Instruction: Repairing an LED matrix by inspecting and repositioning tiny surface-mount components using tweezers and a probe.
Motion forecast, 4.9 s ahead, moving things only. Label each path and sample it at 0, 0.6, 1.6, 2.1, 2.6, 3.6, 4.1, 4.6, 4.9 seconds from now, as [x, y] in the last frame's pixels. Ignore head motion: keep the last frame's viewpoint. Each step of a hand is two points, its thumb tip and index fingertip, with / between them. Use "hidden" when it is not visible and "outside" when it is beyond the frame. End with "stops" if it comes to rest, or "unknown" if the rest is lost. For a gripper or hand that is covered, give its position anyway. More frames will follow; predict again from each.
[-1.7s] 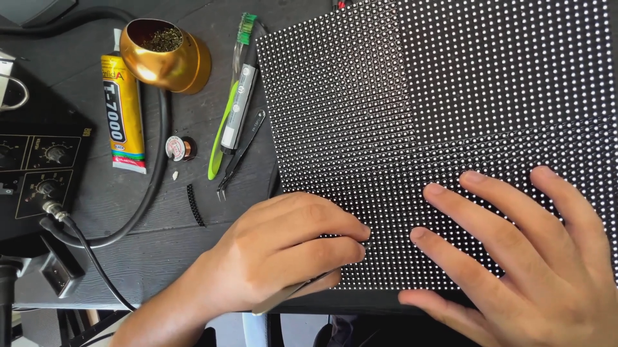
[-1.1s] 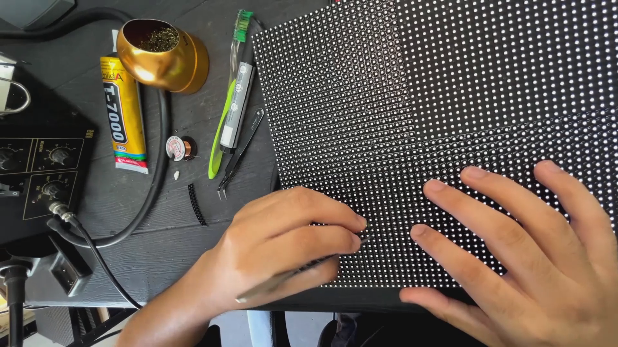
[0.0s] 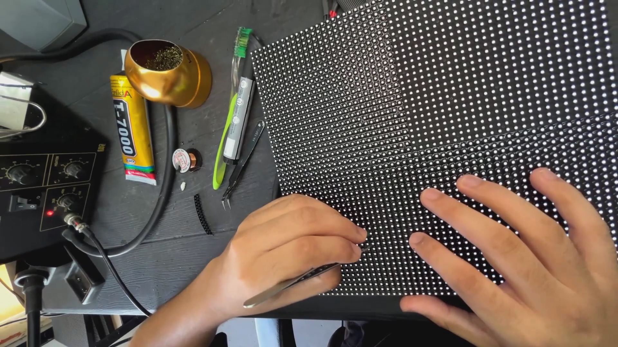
silver metal tweezers: [303, 277] [310, 274] [312, 268] [312, 269] [311, 273] [317, 284] [344, 278] [341, 281] [352, 250]
left hand: [346, 264]/[357, 253] [350, 262]/[363, 250] [354, 258]/[365, 248] [353, 256]/[363, 248] [353, 258]/[362, 251] [353, 281]/[359, 267] [365, 275]/[363, 276] [364, 274]/[363, 270] [373, 265]/[361, 272]
right hand: [395, 301]/[416, 232] [398, 300]/[419, 232] [401, 296]/[421, 231] [401, 296]/[420, 230] [399, 298]/[419, 231] [405, 297]/[420, 231] [414, 299]/[427, 233] [389, 297]/[418, 234] [391, 295]/[413, 228]

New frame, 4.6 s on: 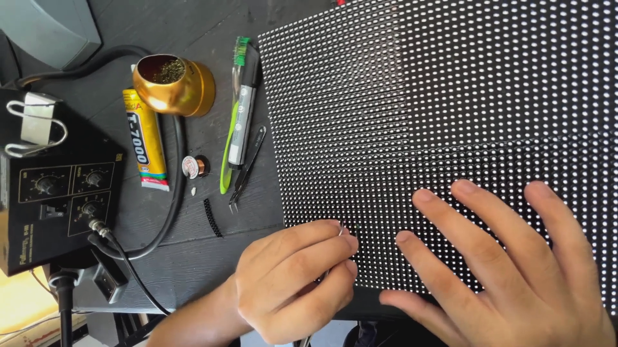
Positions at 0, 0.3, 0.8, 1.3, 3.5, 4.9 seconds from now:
silver metal tweezers: [323, 280] [336, 248] [343, 237] [343, 233] outside [353, 242]
left hand: [345, 272]/[347, 268] [356, 264]/[346, 270] [362, 256]/[359, 260] [358, 243]/[360, 235] [314, 309]/[319, 308] [367, 255]/[371, 269]
right hand: [377, 295]/[406, 231] [380, 294]/[400, 225] [401, 283]/[400, 229] [392, 282]/[398, 228] unknown

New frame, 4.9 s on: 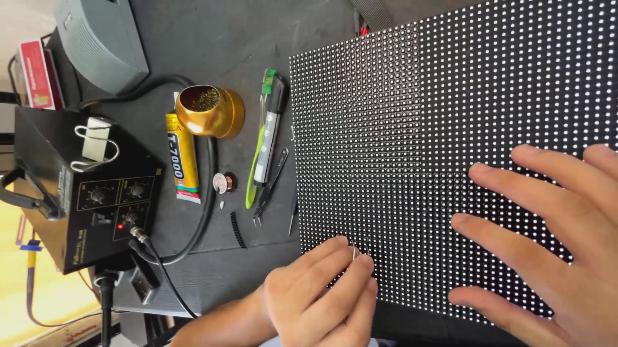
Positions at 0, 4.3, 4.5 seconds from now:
silver metal tweezers: [353, 262] [286, 304] [275, 281]
left hand: [365, 275]/[368, 287] [329, 288]/[318, 283] [304, 277]/[306, 269]

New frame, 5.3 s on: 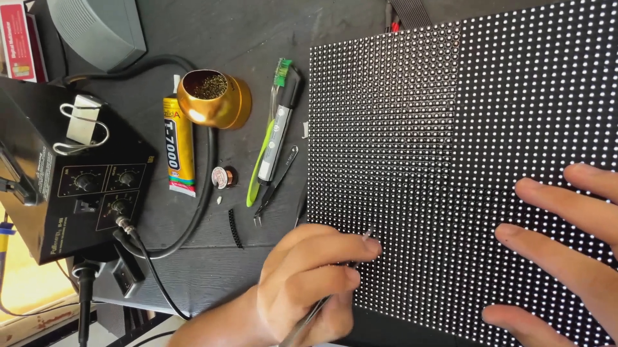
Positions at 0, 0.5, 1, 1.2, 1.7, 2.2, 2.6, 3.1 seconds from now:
silver metal tweezers: [323, 301] [314, 301] [349, 286] [359, 288] [365, 287] [369, 281] stops
left hand: [343, 286]/[350, 280] [334, 290]/[343, 287] [346, 316]/[343, 297] [358, 301]/[346, 319] [377, 323]/[367, 298] [371, 294]/[374, 284] [370, 302]/[374, 300] [369, 313]/[373, 309]
right hand: [488, 315]/[505, 229] [487, 310]/[503, 228] [484, 309]/[503, 230] [478, 303]/[488, 231] [488, 296]/[485, 230] [472, 306]/[483, 229] [470, 302]/[482, 230] [468, 296]/[479, 231]

